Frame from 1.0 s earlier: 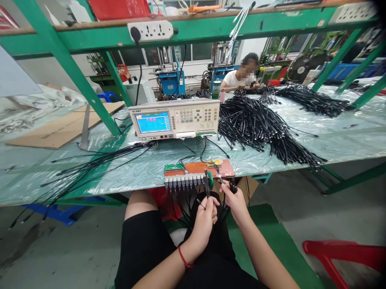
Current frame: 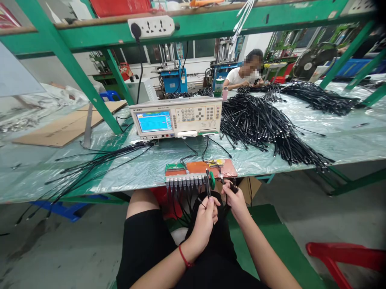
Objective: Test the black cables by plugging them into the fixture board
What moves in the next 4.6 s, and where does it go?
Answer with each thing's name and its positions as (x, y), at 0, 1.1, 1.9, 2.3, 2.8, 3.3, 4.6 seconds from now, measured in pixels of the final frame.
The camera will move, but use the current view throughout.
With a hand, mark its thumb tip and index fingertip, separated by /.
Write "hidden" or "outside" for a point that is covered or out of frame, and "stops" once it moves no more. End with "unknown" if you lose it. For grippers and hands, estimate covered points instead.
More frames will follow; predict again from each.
right hand: (222, 185)/(224, 192) (221, 183)/(224, 189) (220, 180)/(222, 188) (223, 183)/(220, 181) (221, 183)/(222, 191) (222, 181)/(223, 192) (220, 180)/(222, 188)

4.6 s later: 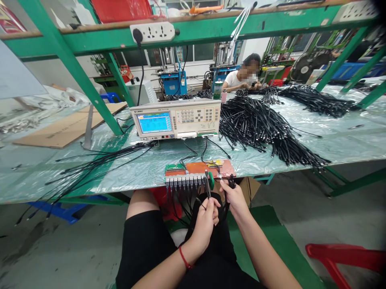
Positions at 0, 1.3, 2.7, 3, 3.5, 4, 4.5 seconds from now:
left hand: (212, 197)/(218, 207) (206, 195)/(214, 199) (208, 196)/(216, 202) (212, 198)/(217, 209) (211, 197)/(216, 208) (210, 195)/(218, 203) (212, 196)/(214, 201)
right hand: (220, 180)/(221, 188) (223, 185)/(221, 188) (221, 183)/(222, 185) (220, 183)/(221, 185) (219, 184)/(223, 198) (222, 184)/(220, 191) (221, 183)/(223, 191)

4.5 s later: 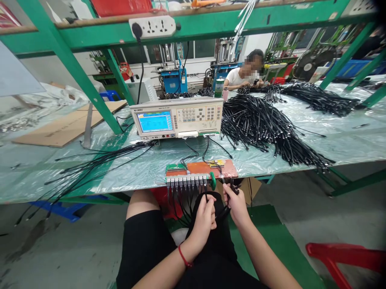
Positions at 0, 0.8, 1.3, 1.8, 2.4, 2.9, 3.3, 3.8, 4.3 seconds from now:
bunch of black cables: (221, 214) (222, 212) (223, 212) (221, 204) (225, 202) (228, 200) stops
left hand: (214, 197)/(215, 202) (211, 198)/(218, 207) (214, 199)/(222, 212) (216, 199)/(221, 213) (227, 198)/(227, 202) (231, 198)/(231, 205) (232, 198)/(232, 204) (233, 196)/(233, 204) (232, 199)/(233, 203)

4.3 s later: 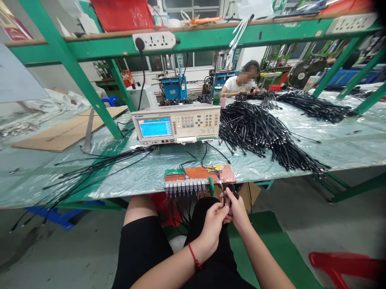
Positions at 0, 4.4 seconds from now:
left hand: (230, 205)/(231, 209) (124, 156)/(126, 155)
right hand: (225, 187)/(221, 195) (235, 195)/(236, 199)

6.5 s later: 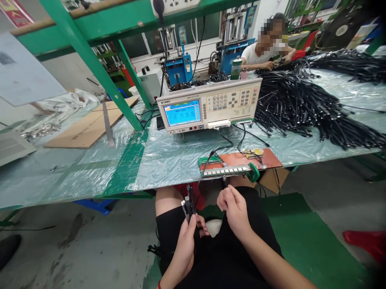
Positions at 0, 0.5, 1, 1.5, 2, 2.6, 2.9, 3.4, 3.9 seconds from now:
bunch of black cables: (191, 214) (189, 213) (189, 214) (189, 213) (192, 215) (186, 214) (182, 212) (179, 214) (156, 213)
black USB cable: (227, 193) (213, 189) (207, 188) (207, 187) (209, 196) stops
black USB cable: hidden hidden hidden hidden (201, 175) (230, 176) (220, 196) (213, 192) (215, 191)
left hand: (195, 212)/(200, 221) (187, 214)/(198, 219) (187, 214)/(199, 219) (187, 214)/(199, 219) (191, 216)/(201, 220) (187, 213)/(196, 219) (184, 211)/(192, 220) (185, 215)/(190, 215) (162, 215)/(168, 217)
right hand: (226, 188)/(227, 202) (211, 183)/(208, 195) (206, 183)/(205, 197) (206, 180)/(207, 195) (203, 157)/(208, 158) (227, 170)/(229, 185) (218, 187)/(221, 203) (210, 182)/(210, 195) (200, 200)/(200, 211)

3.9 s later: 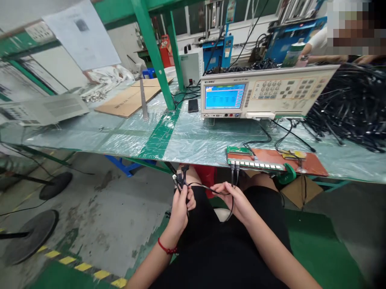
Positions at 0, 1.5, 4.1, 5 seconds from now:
bunch of black cables: (182, 181) (147, 189) hidden (211, 185)
left hand: (187, 184)/(190, 188) (153, 189)/(160, 185) unknown
right hand: (225, 182)/(221, 192) (238, 212)/(252, 216) (249, 169)/(239, 182) (245, 167)/(241, 180)

